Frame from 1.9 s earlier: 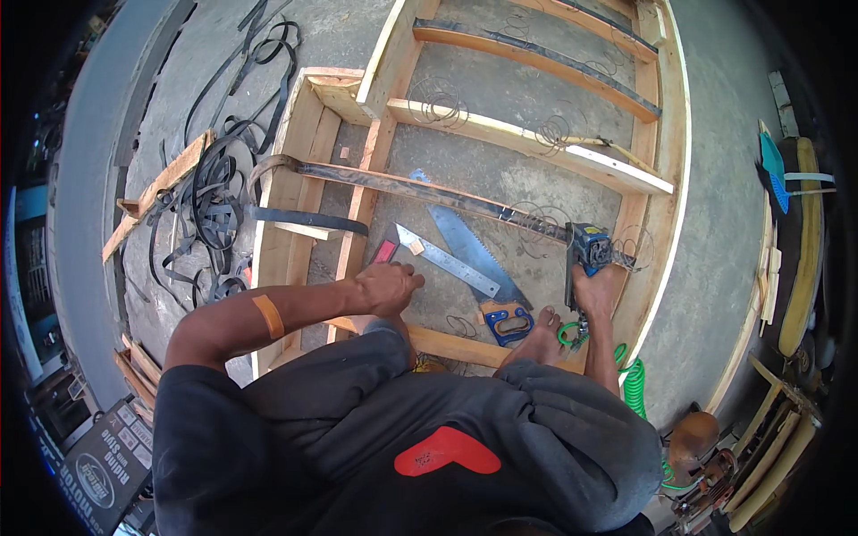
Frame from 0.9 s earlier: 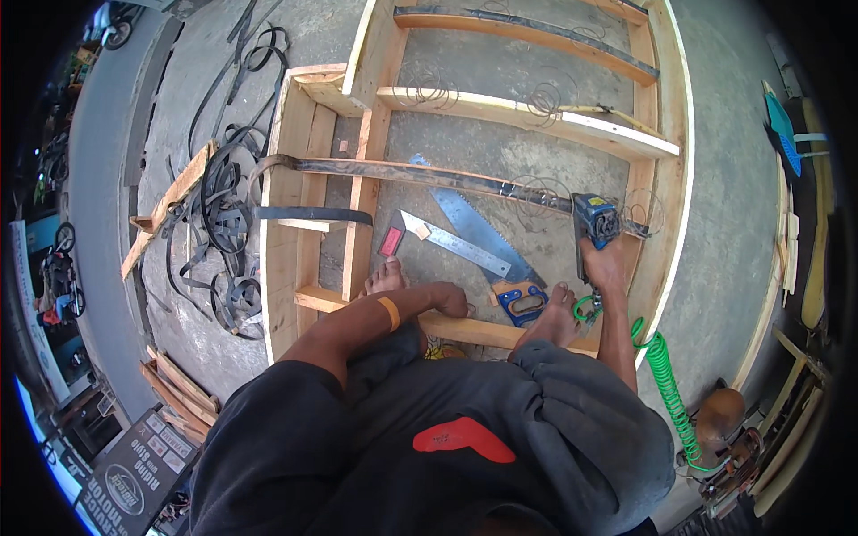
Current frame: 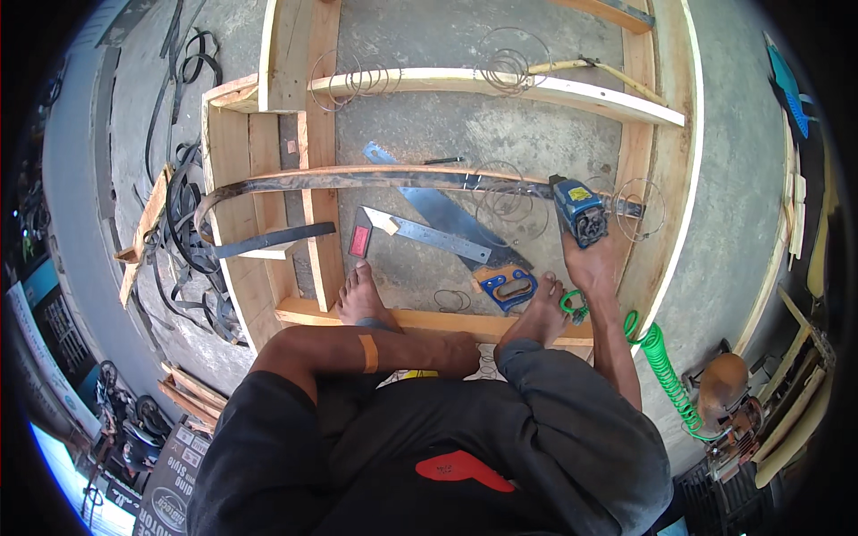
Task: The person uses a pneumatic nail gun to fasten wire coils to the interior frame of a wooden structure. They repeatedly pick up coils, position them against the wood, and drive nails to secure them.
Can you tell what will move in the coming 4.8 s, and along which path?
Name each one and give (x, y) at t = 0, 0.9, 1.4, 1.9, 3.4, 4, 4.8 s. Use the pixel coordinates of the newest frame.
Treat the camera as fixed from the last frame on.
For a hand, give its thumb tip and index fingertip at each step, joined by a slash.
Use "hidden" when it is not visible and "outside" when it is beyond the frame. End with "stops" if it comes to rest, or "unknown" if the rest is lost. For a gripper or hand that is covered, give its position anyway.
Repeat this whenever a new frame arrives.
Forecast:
blue pneumatic nail gun: (579, 212) (580, 200) (573, 199) (575, 192) (585, 263) (542, 362) (542, 362)
green coiled air hose: (666, 374) (655, 330) (599, 307) (606, 311) (646, 399) (636, 408) (636, 408)
wire coil spring: hidden hidden hidden (399, 390) (352, 263) (384, 294) (397, 298)
wire coil spring: hidden hidden hidden (391, 399) (322, 269) (339, 293) (356, 321)
left hand: (458, 375)/(456, 367) (443, 395)/(447, 384) (436, 396)/(427, 391) (397, 321)/(390, 326) (328, 187)/(330, 199) (329, 248)/(333, 251) (351, 299)/(350, 297)
right hand: (568, 233)/(574, 236) (570, 228)/(579, 235) (567, 224)/(578, 221) (571, 217)/(579, 220) (582, 279)/(596, 265) (454, 268)/(457, 264) (453, 223)/(455, 214)

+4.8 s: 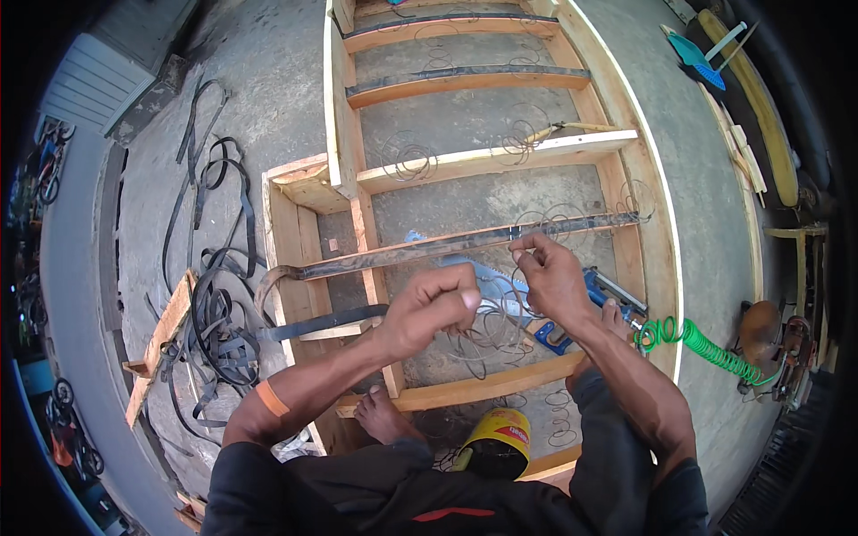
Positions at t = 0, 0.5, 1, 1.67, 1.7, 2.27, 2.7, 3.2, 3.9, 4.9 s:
wire coil spring: (496, 319) (502, 262) (511, 247) (503, 292) (501, 289) (467, 229) (466, 234) (475, 238) (468, 243) (456, 258)
wire coil spring: (472, 340) (471, 268) (466, 263) (474, 350) stops
left hand: (474, 306)/(469, 308) (452, 275)/(425, 223) (465, 280)/(445, 232) (450, 354)/(454, 311) (465, 338)/(460, 301) (456, 235)/(455, 233) (455, 245)/(442, 243) (449, 239)/(439, 242) (441, 250)/(432, 234) (428, 248)/(425, 234)
right hand: (516, 254)/(512, 251) (547, 250)/(550, 240) (535, 270)/(535, 257) (549, 281)/(544, 252) (542, 283)/(537, 252) (490, 242)/(473, 197) (485, 256)/(464, 207) (504, 246)/(499, 198) (482, 220)/(475, 217) (490, 255)/(486, 256)

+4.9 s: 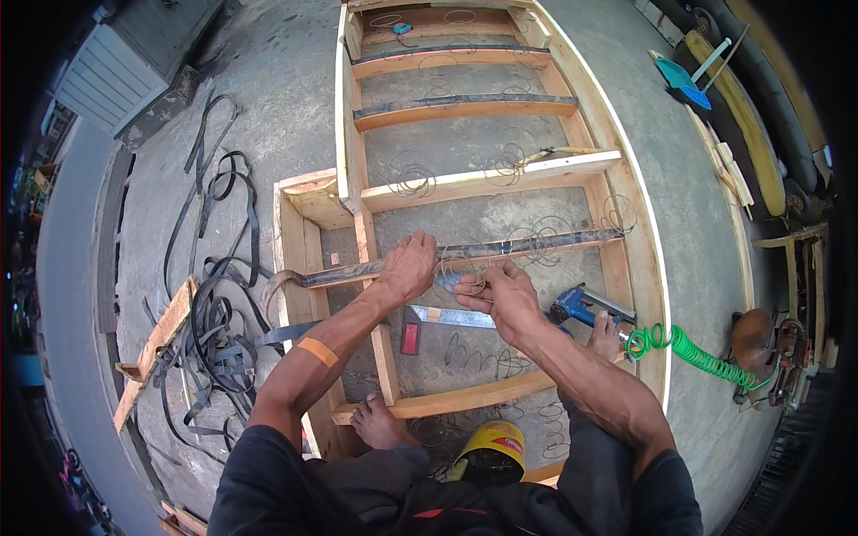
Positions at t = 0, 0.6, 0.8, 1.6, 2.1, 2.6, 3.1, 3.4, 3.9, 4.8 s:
blue pneumatic nail gun: (586, 307) (586, 307) (586, 307) (580, 306) (588, 308) (532, 289) (510, 272) (507, 265) (506, 263) (516, 307)
green coiled air hose: (694, 354) (694, 354) (694, 354) (694, 354) (703, 356) (690, 371) (684, 365) (686, 360) (688, 362) (688, 368)
wire coil spring: (454, 271) (460, 252) (461, 260) (456, 247) (456, 248) (464, 245) (461, 252) (460, 248) (462, 247) (455, 250)
left hand: (428, 263)/(426, 249) (447, 278)/(441, 237) (458, 284)/(451, 240) (449, 278)/(452, 236) (450, 282)/(446, 236) (452, 279)/(448, 236) (452, 280)/(448, 235) (453, 281)/(448, 235) (453, 281)/(449, 236) (446, 272)/(442, 231)
right hand: (487, 266)/(483, 268) (479, 240)/(475, 243) (486, 271)/(485, 268) (578, 313)/(580, 297) (594, 322)/(599, 304) (526, 303)/(525, 318) (505, 281)/(511, 289) (499, 275)/(507, 286) (500, 276)/(511, 289) (505, 315)/(508, 329)

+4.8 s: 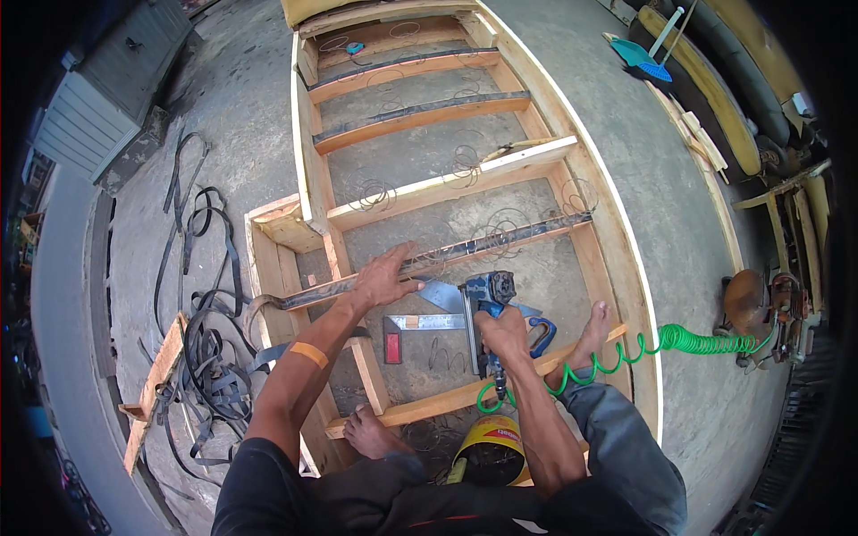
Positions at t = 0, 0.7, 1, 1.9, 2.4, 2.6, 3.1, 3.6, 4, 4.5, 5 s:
blue pneumatic nail gun: (489, 304) (482, 305) (474, 276) (453, 267) (423, 280) (417, 269) (416, 274) (444, 283) (437, 279) (434, 279) (513, 309)
green coiled air hose: (669, 339) (681, 340) (678, 342) (661, 344) (646, 347) (641, 348) (642, 358) (644, 355) (637, 349) (637, 354) (671, 352)
wire coil spring: (424, 257) (411, 261) (400, 260) (401, 253) (406, 236) (414, 231) (408, 231) (416, 231) (419, 225) (426, 229) (438, 235)
left hand: (417, 280)/(409, 241) (380, 255)/(376, 258) (370, 254)/(366, 255) (377, 245)/(373, 245) (396, 218)/(384, 218) (404, 221)/(390, 221) (398, 225)/(381, 224) (401, 219)/(394, 227) (402, 213)/(400, 215) (409, 213)/(405, 217) (434, 279)/(421, 278)
right hand: (479, 314)/(486, 327) (473, 314)/(476, 327) (466, 289)/(474, 293) (461, 280)/(472, 277) (435, 296)/(447, 292) (426, 287)/(441, 283) (433, 289)/(447, 287) (449, 294)/(465, 298) (442, 290)/(457, 295) (436, 291)/(447, 294) (522, 319)/(532, 297)

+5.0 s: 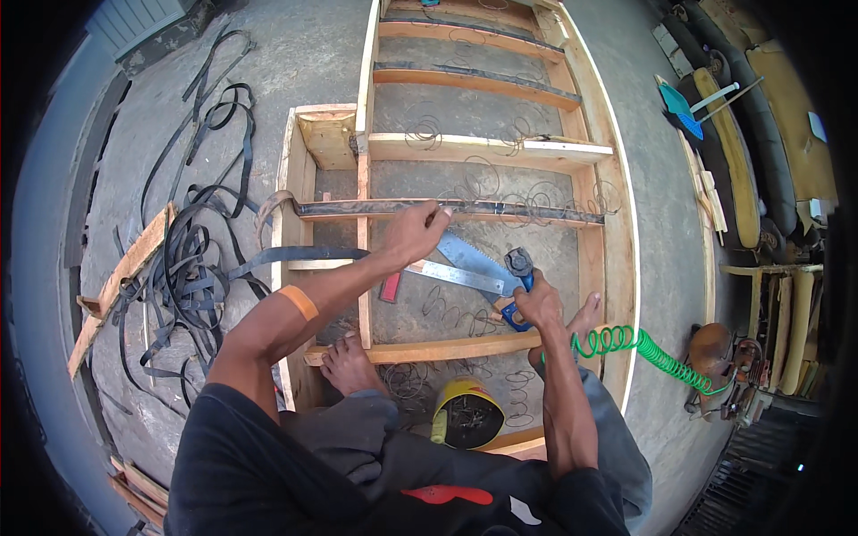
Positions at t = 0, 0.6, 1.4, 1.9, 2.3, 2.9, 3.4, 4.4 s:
blue pneumatic nail gun: (520, 273) (511, 286) (511, 286) (511, 286) (511, 286) (511, 286) (511, 286) (491, 273)
wire coil spring: (442, 310) (419, 257) (370, 195) (364, 197) (354, 202) (366, 217) (366, 204) (360, 194)
left hand: (456, 224)/(440, 222) (409, 258)/(410, 265) (354, 217)/(344, 198) (361, 238)/(362, 194) (368, 239)/(369, 190) (350, 223)/(353, 207) (357, 235)/(359, 198) (356, 231)/(357, 196)
right hand: (521, 288)/(533, 272) (445, 277)/(447, 258) (385, 180)/(378, 188) (379, 196)/(367, 198) (390, 209)/(390, 207) (386, 232)/(382, 233) (381, 220)/(381, 219) (493, 282)/(501, 281)

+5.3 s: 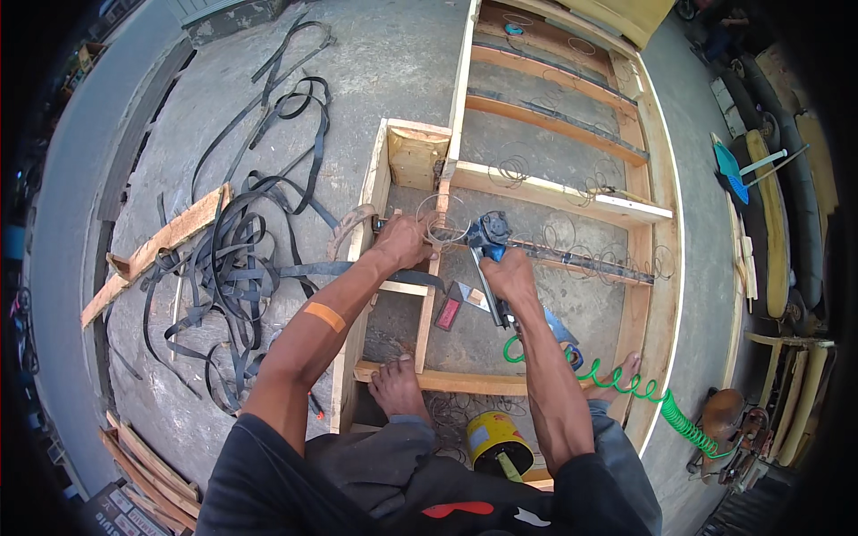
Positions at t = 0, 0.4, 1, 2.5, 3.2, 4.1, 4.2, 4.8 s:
blue pneumatic nail gun: (489, 247) (484, 250) (507, 261) (432, 230) (459, 250) (557, 319) (576, 321) (612, 316)
green coiled air hose: (669, 410) (665, 410) (673, 417) (651, 416) (659, 418) (671, 418) stops
wire coil spring: (444, 221) (446, 225) (439, 220) (429, 199) (431, 200) (448, 215) stops
black rubber strap: (413, 277) (413, 277) (413, 277) (413, 277) (413, 277) (413, 277) (413, 277) (469, 282)
left hand: (431, 255)/(435, 220) (432, 257)/(436, 221) (447, 214)/(451, 171) (454, 171)/(433, 183) (447, 168)/(428, 180) (445, 252)/(431, 183) (421, 270)/(416, 207) (464, 328)/(457, 262)
right hand: (487, 263)/(496, 272) (482, 263)/(490, 262) (504, 276)/(510, 283) (440, 252)/(450, 252) (468, 269)/(477, 268) (560, 331)/(567, 321) (574, 338)/(581, 322) (602, 317)/(608, 317)

